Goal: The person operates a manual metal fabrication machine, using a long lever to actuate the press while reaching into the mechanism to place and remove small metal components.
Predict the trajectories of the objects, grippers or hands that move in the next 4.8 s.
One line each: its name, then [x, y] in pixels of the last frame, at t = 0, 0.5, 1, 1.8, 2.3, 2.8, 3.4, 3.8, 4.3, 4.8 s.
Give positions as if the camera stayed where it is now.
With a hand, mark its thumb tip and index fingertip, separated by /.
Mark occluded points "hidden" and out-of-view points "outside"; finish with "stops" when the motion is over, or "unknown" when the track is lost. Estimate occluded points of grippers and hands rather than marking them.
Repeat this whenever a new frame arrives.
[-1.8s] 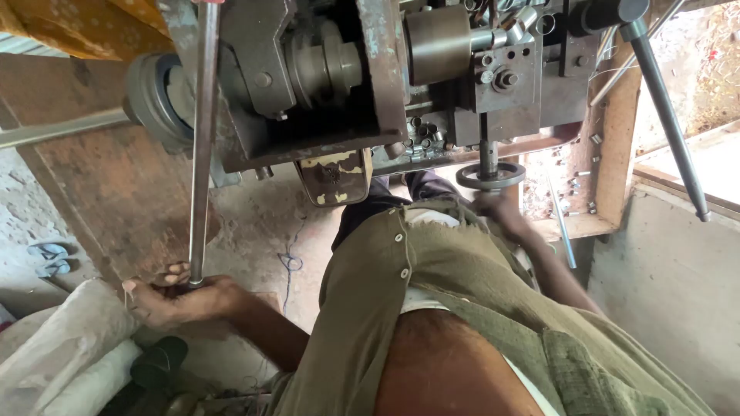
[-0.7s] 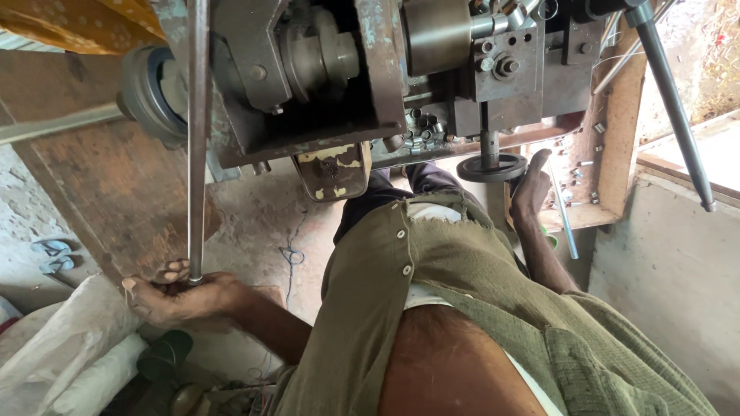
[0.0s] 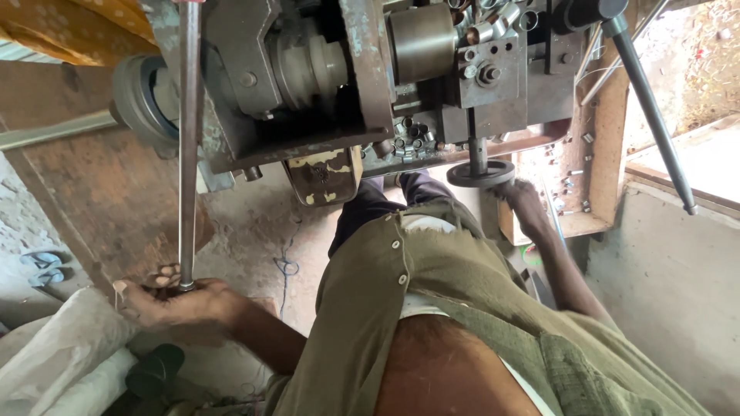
long steel lever: [188, 141] [194, 133] [204, 122] [238, 148] [255, 154] [254, 156] [255, 152] [244, 162] [243, 157] [241, 156]
black handwheel: [481, 173] [475, 168] [461, 162] [477, 179] stops
bunch of small metal rings: [495, 21] [495, 21] [495, 21] [495, 21] [512, 12] [502, 24] [499, 45] [488, 27] [488, 27] [482, 22]
left hand: [127, 288]/[130, 281] [147, 277]/[170, 263] [220, 240]/[214, 226] [273, 244]/[255, 237] [278, 240]/[262, 234] [275, 237]/[261, 231] [279, 237]/[263, 230] [271, 238]/[257, 229] stops
right hand: [498, 191]/[488, 189] [473, 193]/[461, 199] [484, 174]/[501, 175] [508, 39]/outside [527, 5]/outside outside outside outside outside outside

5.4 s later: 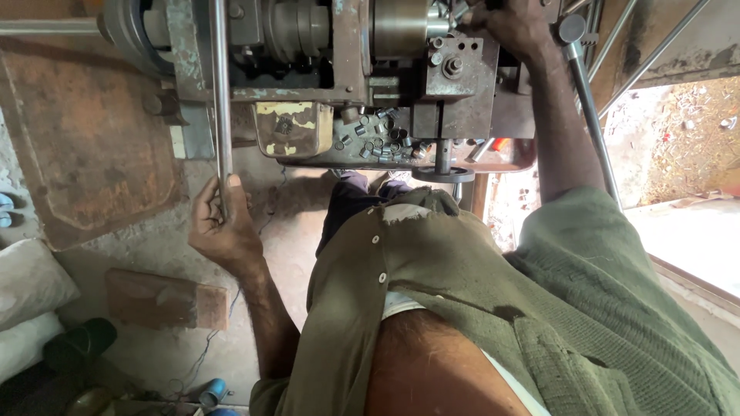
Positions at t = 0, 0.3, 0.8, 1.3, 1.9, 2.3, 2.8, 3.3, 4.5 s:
long steel lever: [222, 90] [223, 90] [224, 90] [227, 92] [226, 93] [225, 94] [225, 94] [225, 95] [242, 91]
bunch of small metal rings: [460, 13] [460, 14] [454, 15] [445, 12] [444, 9] hidden hidden hidden hidden
left hand: [235, 180]/[217, 176] [237, 180]/[221, 176] [238, 182]/[222, 179] [239, 182]/[222, 179] [240, 183]/[224, 180] [238, 182]/[223, 181] [239, 184]/[223, 182] [238, 185]/[225, 183] [255, 177]/[235, 171]
right hand: [468, 18]/[471, 10] [452, 34]/[460, 2] [464, 5]/[464, 8] [463, 13]/[462, 12] [469, 5]/outside [466, 14]/[462, 11] [467, 11]/[463, 2] [461, 12]/[455, 10] outside

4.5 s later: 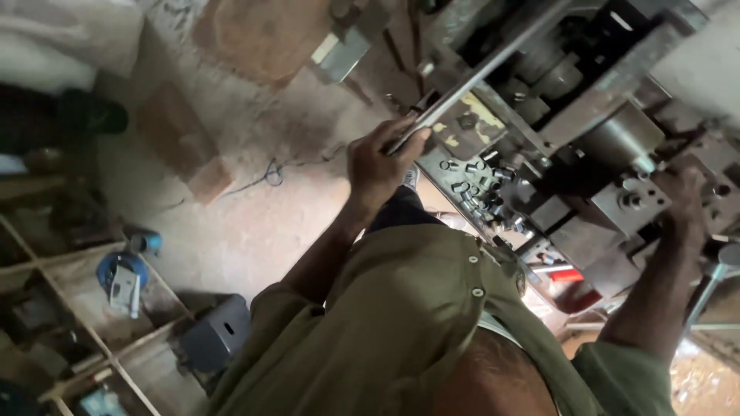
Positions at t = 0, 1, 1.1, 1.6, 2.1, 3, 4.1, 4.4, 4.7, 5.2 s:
long steel lever: [486, 67] [481, 69] [482, 70] [462, 76] [479, 86] [498, 74] [497, 91] [504, 88] [510, 89] [500, 99]
left hand: [422, 133]/[410, 114] [427, 132]/[414, 118] [429, 132]/[416, 116] [413, 130]/[404, 116] [444, 145]/[428, 134] [450, 141]/[435, 130] [462, 143]/[447, 130] [467, 142]/[454, 128] [466, 145]/[459, 131] [461, 171]/[457, 158]
right hand: [686, 159]/[671, 153] [685, 190]/[707, 150] [664, 189]/[699, 158] [676, 177]/[711, 160] [700, 206]/[706, 203] [653, 217]/[689, 211] [657, 251]/[658, 252] [552, 188]/[560, 168] [549, 182]/[564, 154] [565, 150]/[573, 129]

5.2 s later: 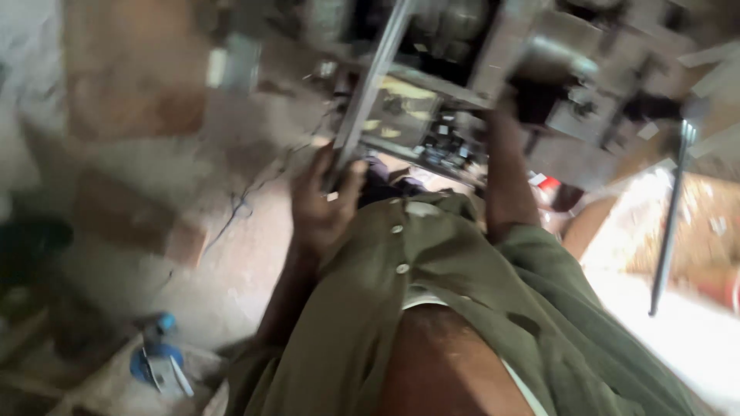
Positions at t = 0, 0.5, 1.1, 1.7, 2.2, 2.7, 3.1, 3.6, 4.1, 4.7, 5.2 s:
long steel lever: [377, 72] [381, 77] [375, 85] [348, 86] [313, 97] [278, 96] [302, 115] [250, 134] [289, 68] [302, 30] [318, 37]
black handwheel: [486, 199] [486, 199] [486, 199] [486, 199] [486, 199] [486, 199] [486, 199] [467, 204] [477, 225] [480, 244] [480, 245]
left hand: [361, 165]/[355, 151] [359, 154]/[341, 123] [352, 149]/[338, 123] [305, 145]/[298, 134] [267, 142]/[250, 132] [228, 114]/[215, 105] [199, 157]/[196, 127] [148, 270]/[102, 260] [190, 196]/[121, 196] [109, 138]/[120, 111] [162, 172]/[137, 127]
right hand: [489, 82]/[489, 58] [486, 90]/[485, 81] [464, 137]/[469, 124] [447, 207]/[448, 202] [454, 205]/[456, 200] [452, 201]/[455, 196] [443, 191]/[446, 186] [446, 206]/[450, 201] [439, 210]/[437, 228] [456, 239]/[456, 238] [486, 258]/[484, 252]

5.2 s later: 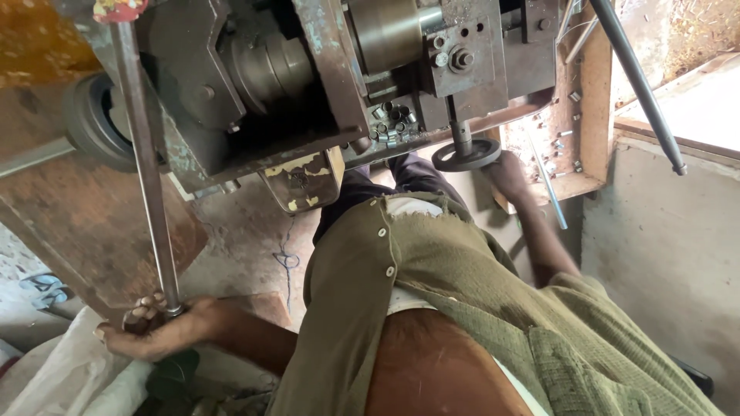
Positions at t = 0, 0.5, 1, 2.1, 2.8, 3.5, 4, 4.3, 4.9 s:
black handwheel: [466, 155] [460, 154] [459, 155] [458, 155] [457, 157] stops
left hand: [146, 343]/[110, 325] [105, 344]/[103, 313] [104, 346]/[97, 314] [120, 346]/[98, 317] [148, 328]/[94, 333] [98, 336]/[105, 316] [97, 338]/[104, 316] [104, 339]/[100, 315] [161, 308]/[121, 331]
right hand: [482, 161]/[478, 156] [503, 148]/[474, 160] [518, 144]/[491, 175] [474, 177]/[463, 181] [446, 182]/[440, 178] [510, 142]/[479, 164] [512, 136]/[493, 171] [432, 171]/[433, 171] [447, 160]/[440, 157]

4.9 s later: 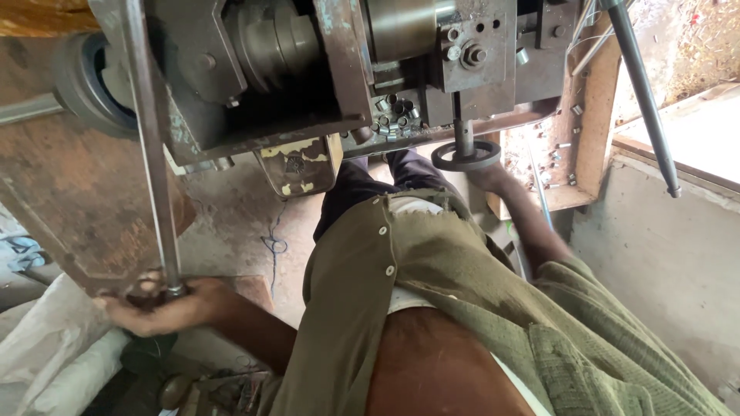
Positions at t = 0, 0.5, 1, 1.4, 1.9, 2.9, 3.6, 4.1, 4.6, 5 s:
left hand: [154, 284]/[112, 304] [99, 315]/[82, 290] [90, 315]/[79, 285] [86, 312]/[82, 284] [94, 314]/[87, 283] [93, 314]/[75, 293] [170, 289]/[91, 303] [128, 311]/[82, 306] [165, 275]/[97, 304] [164, 270]/[106, 305]
right hand: [454, 159]/[446, 155] [485, 169]/[479, 160] [515, 146]/[482, 154] [525, 144]/[498, 176] [476, 162]/[463, 181] [445, 178]/[444, 181] [518, 145]/[484, 152] [524, 141]/[487, 162] [426, 165]/[432, 173] [442, 166]/[439, 172]

